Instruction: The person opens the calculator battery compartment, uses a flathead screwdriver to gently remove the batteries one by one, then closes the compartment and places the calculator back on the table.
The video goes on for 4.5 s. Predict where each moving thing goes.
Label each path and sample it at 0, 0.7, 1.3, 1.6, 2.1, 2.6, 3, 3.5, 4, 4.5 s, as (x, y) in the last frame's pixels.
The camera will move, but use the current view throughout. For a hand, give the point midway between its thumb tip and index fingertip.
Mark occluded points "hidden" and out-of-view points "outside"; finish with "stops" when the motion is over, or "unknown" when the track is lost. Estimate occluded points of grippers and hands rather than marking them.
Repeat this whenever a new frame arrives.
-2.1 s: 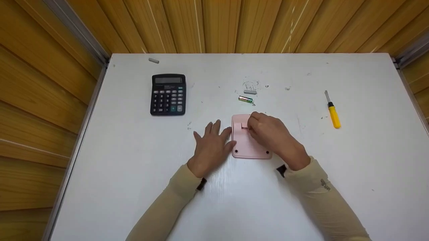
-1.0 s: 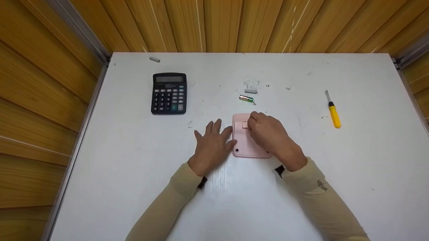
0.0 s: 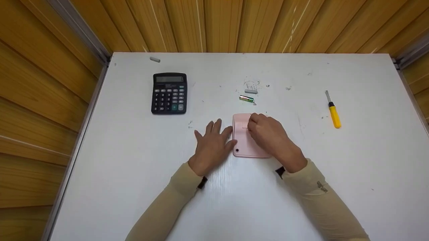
right hand: (253, 129) (256, 126) (255, 126) (255, 126) (255, 126) (271, 128) (268, 131) (264, 129) stops

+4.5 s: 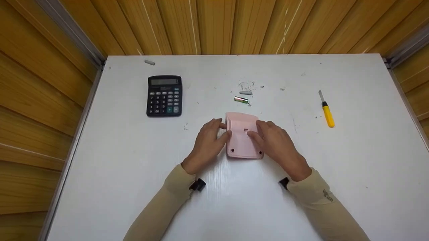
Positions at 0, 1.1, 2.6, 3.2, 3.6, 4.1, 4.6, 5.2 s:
pink calculator: (244, 135) (248, 134) (252, 132) (254, 135) (256, 136) (257, 138) (257, 138) (264, 136)
left hand: (232, 132) (246, 132) (243, 139) (243, 141) (242, 141) (242, 140) (243, 140) (247, 138)
right hand: (257, 130) (254, 126) (268, 122) (275, 129) (279, 134) (279, 135) (278, 135) (286, 135)

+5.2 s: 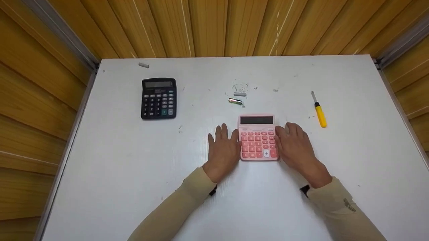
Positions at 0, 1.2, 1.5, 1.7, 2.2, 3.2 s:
pink calculator: (258, 137) (282, 122) (285, 117) (286, 113) (285, 104) (284, 98)
left hand: (241, 139) (264, 123) (268, 117) (270, 113) (269, 102) (268, 98)
right hand: (280, 135) (305, 121) (309, 117) (309, 113) (307, 105) (305, 97)

